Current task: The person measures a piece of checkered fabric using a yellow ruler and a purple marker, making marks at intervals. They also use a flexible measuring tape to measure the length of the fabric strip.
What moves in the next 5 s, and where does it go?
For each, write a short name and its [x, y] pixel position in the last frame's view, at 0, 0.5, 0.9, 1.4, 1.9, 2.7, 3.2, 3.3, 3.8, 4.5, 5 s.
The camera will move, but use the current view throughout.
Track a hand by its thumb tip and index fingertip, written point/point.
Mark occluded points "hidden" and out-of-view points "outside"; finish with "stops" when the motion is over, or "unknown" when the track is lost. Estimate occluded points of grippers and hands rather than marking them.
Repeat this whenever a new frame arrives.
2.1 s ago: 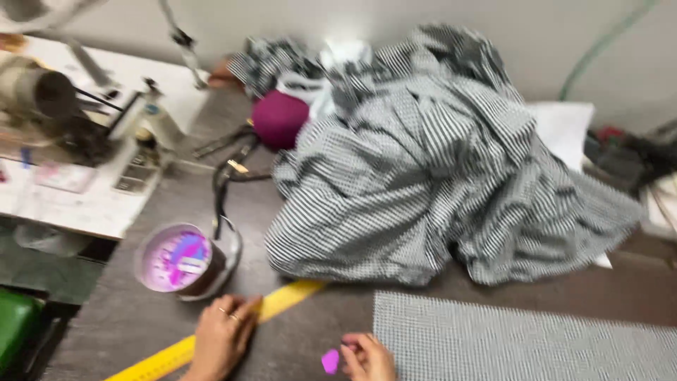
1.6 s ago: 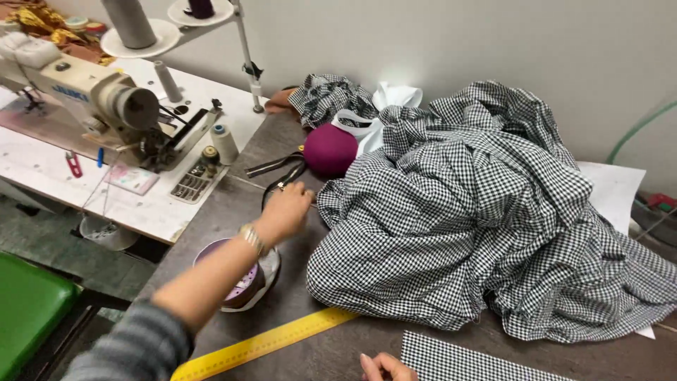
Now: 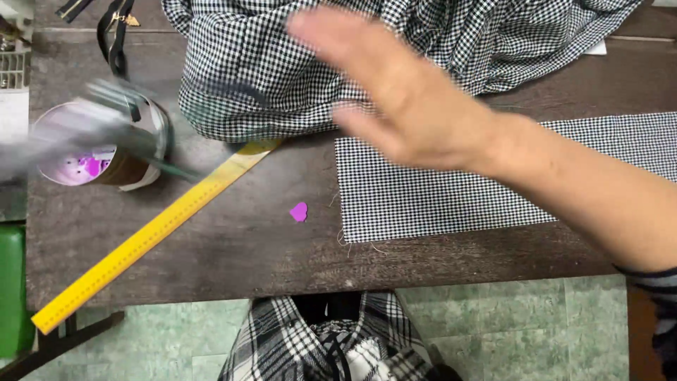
green-handled scissors: [111, 129] [399, 236] [388, 337] [367, 350] [361, 341] [354, 322] [355, 321] [355, 323] [352, 327] [354, 307] [352, 294]
left hand: [43, 157]/[33, 176] [321, 208]/[330, 208] [319, 227]/[323, 222] [321, 245]/[322, 242] [324, 238]/[325, 242] [334, 241]/[334, 246] [334, 241]/[333, 248] [334, 242]/[333, 249] [339, 242]/[333, 247] [328, 246]/[330, 247] [328, 245]/[330, 249]
right hand: [337, 113]/[300, 36] [406, 269]/[391, 217] [382, 341]/[371, 336] [366, 342]/outside [360, 338]/[351, 368] [353, 324]/[339, 332] [346, 327]/[335, 331] [345, 324]/[332, 332] [343, 324]/[346, 350] [347, 307]/[341, 333] [343, 293]/[343, 320]

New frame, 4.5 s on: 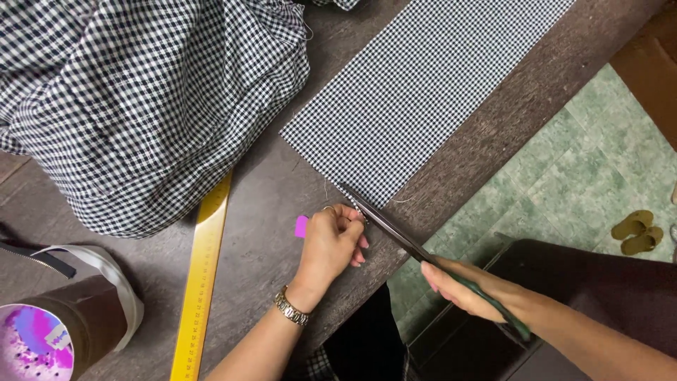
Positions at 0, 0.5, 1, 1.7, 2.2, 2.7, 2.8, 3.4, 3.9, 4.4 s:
green-handled scissors: [428, 259] [417, 250] [416, 247] [396, 225] [394, 224] [394, 223] [396, 225] [378, 209] [381, 211] [375, 207]
thin checkered fabric trimming: hidden hidden hidden [336, 187] [336, 183] [328, 178] [324, 178] stops
left hand: [357, 225]/[360, 225] [357, 225]/[362, 226] [358, 222]/[360, 225] [357, 222]/[360, 224] [361, 221]/[364, 225] [356, 225]/[361, 227] [333, 217]/[341, 216] [310, 174]/[315, 175] stops
right hand: [422, 265]/[436, 291] [408, 255]/[428, 279] [409, 250]/[427, 273] [388, 226]/[404, 258] [386, 222]/[401, 258] [386, 226]/[406, 257] [389, 225]/[409, 257] [364, 209]/[387, 241] [369, 210]/[387, 244] [370, 216]/[376, 235]

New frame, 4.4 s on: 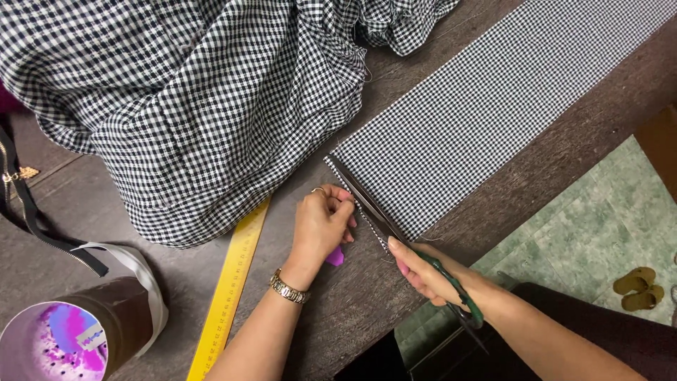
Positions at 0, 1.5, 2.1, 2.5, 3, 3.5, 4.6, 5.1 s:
yellow ruler: [219, 323] [219, 323] [219, 323] [214, 330] [197, 378] outside [171, 345] [228, 347]
purple tailor's chalk: [335, 256] [335, 256] [335, 256] [335, 256] [335, 256] [335, 256] [342, 250] [440, 197]
green-handled scissors: [404, 241] [370, 285] [378, 243] [487, 87] [460, 8] [445, 14] [429, 105] [429, 105]
thin checkered fabric trimming: [357, 205] [78, 293] [21, 251] [21, 251] [21, 251] [21, 251] hidden hidden
left hand: [350, 206]/[351, 205] [58, 303]/[45, 316] outside [213, 349]/[194, 363] [231, 313]/[199, 303] [223, 307]/[207, 325] [221, 297]/[216, 275] [314, 299]/[319, 269]
right hand: [398, 250]/[402, 269] [386, 284]/[404, 253] [396, 247]/[414, 215] [489, 118]/[515, 79] [481, 18]/outside [471, 13]/outside [342, 253]/[347, 243] [438, 200]/[442, 192]

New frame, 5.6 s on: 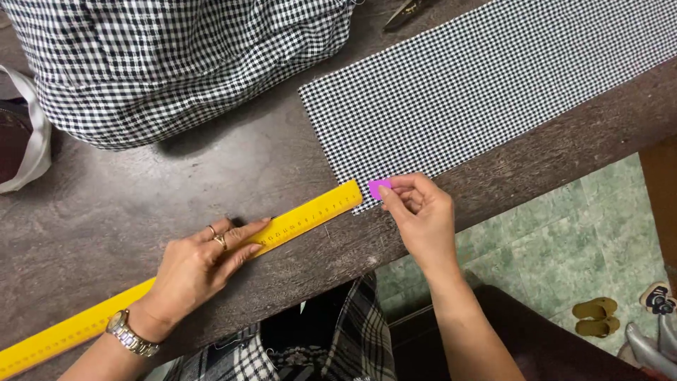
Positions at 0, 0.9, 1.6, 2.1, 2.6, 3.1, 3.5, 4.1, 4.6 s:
yellow ruler: [164, 286] [167, 284] [165, 290] [153, 274] [110, 200] [113, 192] [111, 192] [117, 194] [119, 196]
purple tailor's chalk: [380, 188] [378, 191] [369, 195] [390, 205] [363, 129] [345, 106] [336, 103] [329, 101] [328, 100]
left hand: [253, 252]/[263, 219] [253, 252]/[264, 219] [255, 252]/[265, 220] [234, 240]/[244, 209] [198, 160]/[210, 137] [205, 147]/[215, 127] [201, 151]/[211, 132] stops
right hand: [380, 189]/[385, 188] [378, 192]/[381, 190] [365, 194]/[370, 193] [385, 201]/[391, 204] [364, 129]/[371, 123] [346, 103]/[351, 99] [335, 99]/[338, 95] [329, 98]/[334, 96] [327, 98]/[331, 96]

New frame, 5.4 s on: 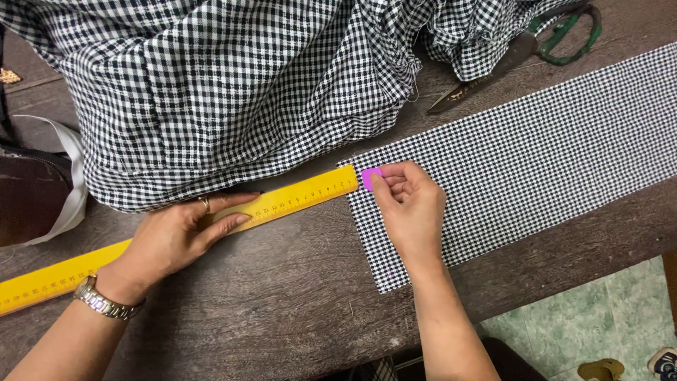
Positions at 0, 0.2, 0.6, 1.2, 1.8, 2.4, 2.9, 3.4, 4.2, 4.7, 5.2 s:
yellow ruler: [153, 249] [154, 250] [154, 253] [159, 216] [423, 351] [407, 357] [407, 357] [411, 360] [411, 357] [410, 347] [395, 330]
purple tailor's chalk: [371, 178] [369, 178] [364, 175] [416, 197] [426, 360] [400, 349] [399, 345] [402, 353] [405, 351] [433, 304] [361, 160]
left hand: [240, 218]/[246, 199] [243, 219]/[250, 199] [243, 223]/[251, 201] [176, 126]/[184, 105] [391, 285]/[357, 223] [360, 232]/[349, 184] [361, 231]/[352, 182] [372, 247]/[353, 185] [373, 245]/[354, 184] [374, 244]/[354, 181] [366, 243]/[353, 186]
right hand: [372, 178]/[376, 174] [371, 178]/[375, 176] [363, 174]/[368, 177] [424, 205]/[427, 197] [430, 368]/[428, 359] [406, 355]/[404, 350] [406, 354]/[404, 347] [409, 361]/[408, 356] [410, 359]/[410, 353] [435, 309]/[437, 309] [367, 157]/[371, 156]

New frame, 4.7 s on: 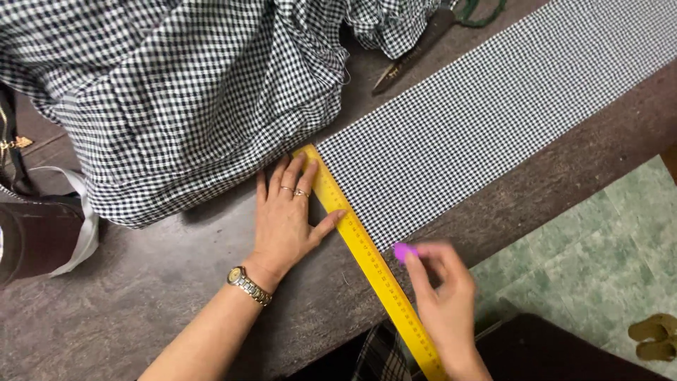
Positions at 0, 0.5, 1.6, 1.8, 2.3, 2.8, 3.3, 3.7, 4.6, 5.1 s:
yellow ruler: [394, 296] [381, 287] [388, 292] [390, 296] [395, 301] [405, 295] [503, 245] [467, 213] [448, 364] outside
purple tailor's chalk: [404, 252] [319, 145] [347, 190] [349, 193] [403, 277] [414, 317] [505, 249] [488, 191] [446, 265] [446, 190]
left hand: [344, 213]/[314, 162] [342, 217]/[318, 169] [357, 233]/[322, 179] [356, 235]/[323, 177] [360, 231]/[327, 182] [326, 189]/[314, 154] [395, 227]/[375, 175] [423, 286]/[432, 277] [445, 273]/[444, 275] [423, 316]/[391, 300]
right hand: [406, 255]/[409, 255] [323, 140]/[327, 139] [348, 189]/[352, 187] [350, 195]/[354, 193] [399, 281]/[407, 284] [420, 322]/[423, 319] [519, 253]/[523, 256] [508, 194]/[512, 194] [452, 259]/[451, 252] [448, 191]/[446, 185]

